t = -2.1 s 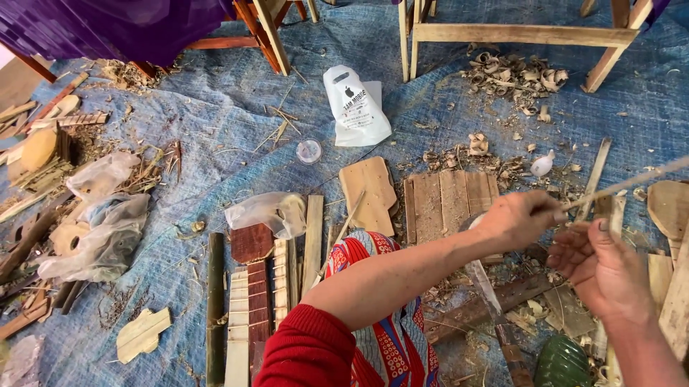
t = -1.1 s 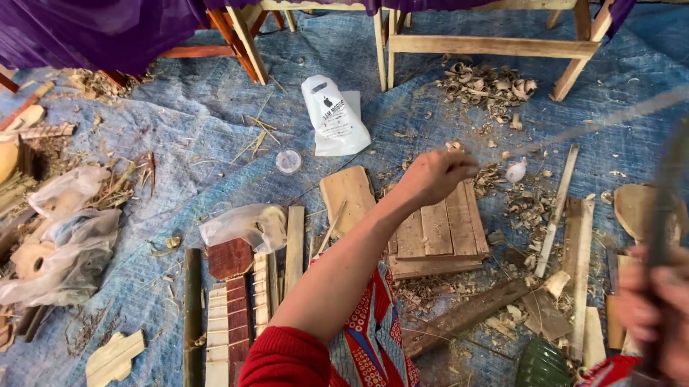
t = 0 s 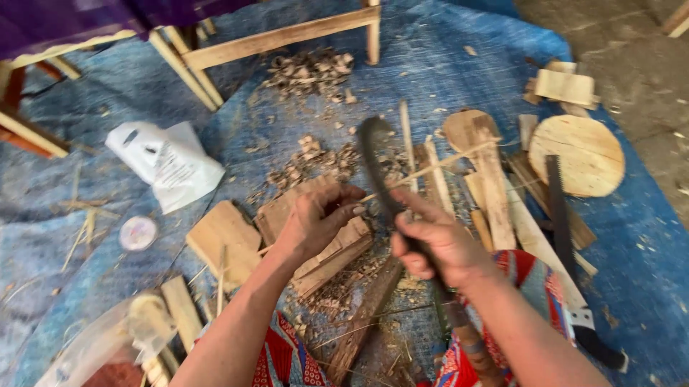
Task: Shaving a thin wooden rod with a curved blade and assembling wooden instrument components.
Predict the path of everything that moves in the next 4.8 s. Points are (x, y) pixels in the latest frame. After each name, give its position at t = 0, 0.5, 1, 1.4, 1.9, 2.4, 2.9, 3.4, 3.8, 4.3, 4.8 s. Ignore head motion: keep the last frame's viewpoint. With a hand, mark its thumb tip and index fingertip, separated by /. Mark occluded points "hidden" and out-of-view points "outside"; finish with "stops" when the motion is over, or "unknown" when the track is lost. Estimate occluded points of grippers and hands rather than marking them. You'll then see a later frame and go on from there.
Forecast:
thin wooden rod: (390, 189) (195, 226) (328, 160) (377, 169) (374, 183) (341, 204) (338, 207) (317, 224) (302, 231) (374, 209) (282, 241)
curved blade with wooden handle: (425, 253) (520, 245) (436, 252) (432, 251) (414, 261) (450, 248) (430, 272) (484, 246) (471, 258) (409, 289) (425, 278)
left hand: (356, 210)/(358, 199) (273, 184)/(270, 182) (293, 165)/(294, 167) (327, 185)/(330, 196) (346, 203)/(350, 193) (324, 214)/(334, 206) (326, 216)/(334, 210) (306, 228)/(316, 225) (290, 236)/(301, 228) (355, 233)/(360, 228) (355, 223)/(353, 216)
right hand: (402, 212)/(392, 184) (499, 179)/(491, 153) (415, 202)/(392, 192) (412, 198)/(397, 170) (386, 226)/(378, 187) (425, 210)/(419, 165) (398, 242)/(383, 193) (461, 202)/(451, 159) (452, 218)/(428, 174) (389, 268)/(370, 210) (413, 249)/(382, 203)

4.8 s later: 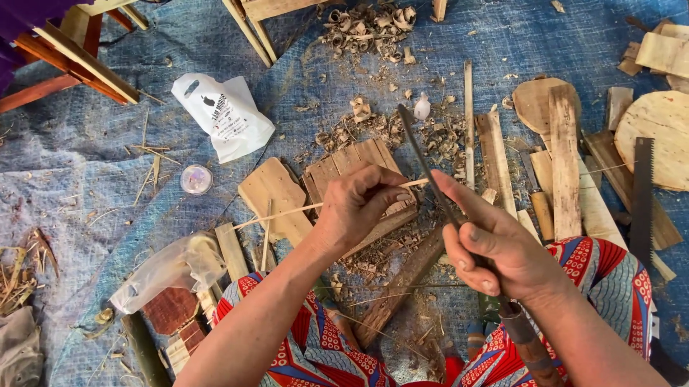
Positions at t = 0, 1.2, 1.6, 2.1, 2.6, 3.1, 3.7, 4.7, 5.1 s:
thin wooden rod: (325, 204) (322, 224) (293, 220) (319, 159) (332, 157) (310, 166) (312, 169) (330, 179) (336, 186)
curved blade with wooden handle: (484, 263) (487, 260) (485, 267) (536, 297) (564, 314) (581, 324) (565, 331) hidden hidden
long rough wooden plank: (565, 172) (565, 172) (565, 172) (565, 172) (565, 172) (565, 172) (565, 172) (525, 175) (501, 190)
left hand: (401, 194)/(400, 186) (408, 201)/(406, 191) (371, 173)/(374, 171) (319, 171)/(317, 166) (328, 177)/(325, 168) (310, 180)/(307, 173) (312, 183)/(309, 174) (331, 193)/(334, 187) (336, 202)/(339, 191)
right hand: (466, 229)/(436, 175) (472, 224)/(446, 172) (461, 227)/(452, 181) unknown

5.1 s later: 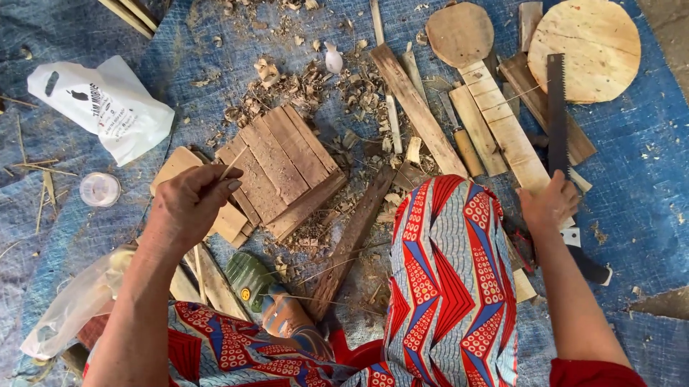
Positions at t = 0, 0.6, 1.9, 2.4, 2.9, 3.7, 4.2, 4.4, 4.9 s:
thin wooden rod: (228, 170) (228, 171) (143, 144) hidden hidden (219, 330) (157, 331) (195, 264) (251, 193)
pale fretted instrument neck with rounded head: (506, 127) (524, 99) hidden (373, 122) (320, 154) (289, 165) (298, 183) (299, 176) (288, 171)
left hand: (233, 189)/(236, 175) (233, 189)/(236, 175) (158, 158)/(159, 146) (23, 219)/(61, 224) outside (228, 335)/(222, 325) (213, 242)/(214, 235) (242, 205)/(242, 197) (254, 196)/(254, 194)
right hand: (523, 193)/(557, 173) (531, 182)/(507, 174) unknown

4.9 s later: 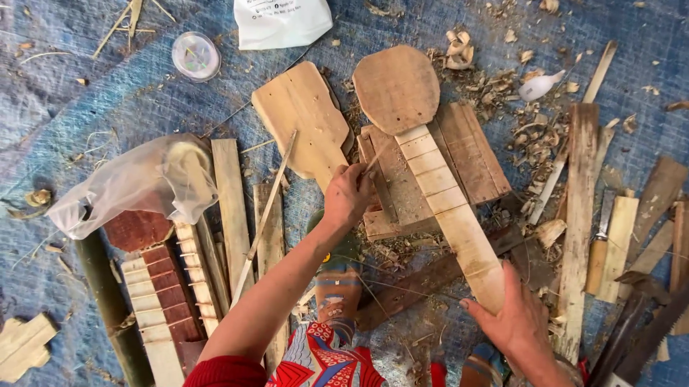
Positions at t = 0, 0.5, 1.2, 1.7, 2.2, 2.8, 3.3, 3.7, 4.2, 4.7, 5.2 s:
thin wooden rod: (366, 169) (336, 242) (334, 233) (329, 232) (325, 246) (308, 252) (354, 235) (338, 252) (321, 258) (321, 255) (334, 211)
pale fretted instrument neck with rounded head: (434, 177) (470, 167) (601, 189) (601, 189) (601, 189) (601, 189) (601, 189) (601, 189) (610, 200) (630, 209) (483, 177)
square slatted wooden box: (433, 170) (428, 174) (428, 164) (429, 163) (419, 178) (404, 188) (429, 193) (432, 182) (421, 180) stops
left hand: (370, 177)/(367, 171) (382, 190)/(368, 184) (381, 191)/(369, 185) (370, 195)/(366, 190) (362, 199)/(348, 188) (338, 206)/(326, 198) (377, 217)/(374, 214) (370, 197)/(368, 196) (326, 192)/(328, 183) (325, 194)/(320, 182) (349, 200)/(348, 196)
right hand: (465, 301)/(508, 261) (469, 244)/(507, 208) (543, 198)/(556, 192) (471, 182)/(491, 161) (487, 151)/(476, 163) (535, 204)/(557, 200) (474, 206)/(491, 195) (474, 197)/(500, 176) (563, 222)/(596, 217) (597, 234)/(645, 225) (503, 241)/(529, 211)

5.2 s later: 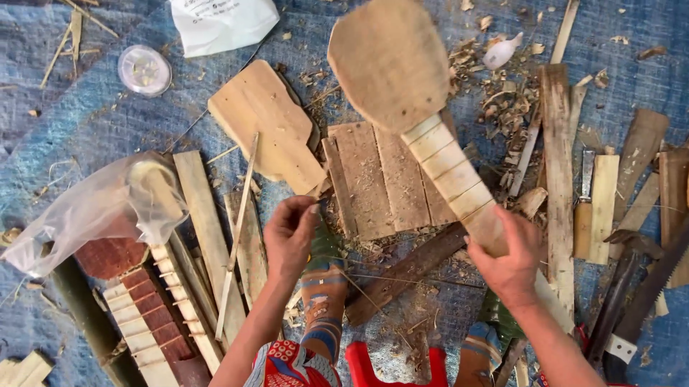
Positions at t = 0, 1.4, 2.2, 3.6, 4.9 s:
thin wooden rod: (301, 220) (308, 235) (310, 230) (311, 222) (311, 222)
pale fretted instrument neck with rounded head: (450, 172) (422, 190) stops
left hand: (316, 208)/(314, 204) (376, 182)/(381, 178) (379, 181)/(380, 174) stops
right hand: (475, 234)/(498, 202) (422, 156)/(422, 148) (414, 153)/(415, 150) (419, 154)/(415, 150) (426, 164)/(417, 152)

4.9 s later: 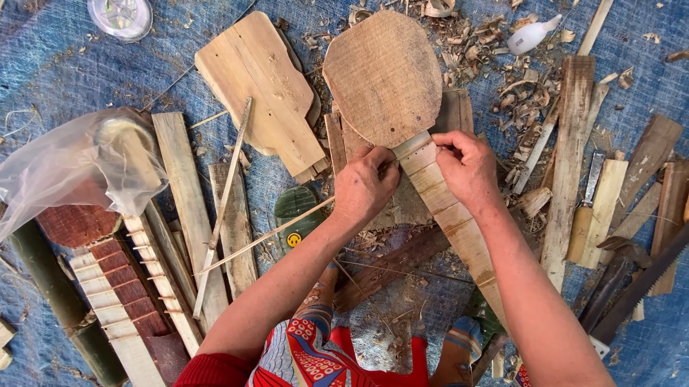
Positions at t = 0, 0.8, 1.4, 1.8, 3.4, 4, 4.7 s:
thin wooden rod: (314, 210) (292, 253) (199, 50) (341, 89) outside outside outside
curved blade with wooden handle: (490, 357) (490, 357) (509, 341) (522, 330) hidden hidden hidden
left hand: (395, 169)/(394, 165) (370, 206)/(371, 193) (168, 93)/(175, 70) (299, 156)/(284, 138) outside outside outside
right hand: (442, 154)/(433, 140) (596, 249)/(594, 229) (550, 323)/(556, 320) (497, 332)/(500, 331) outside outside outside

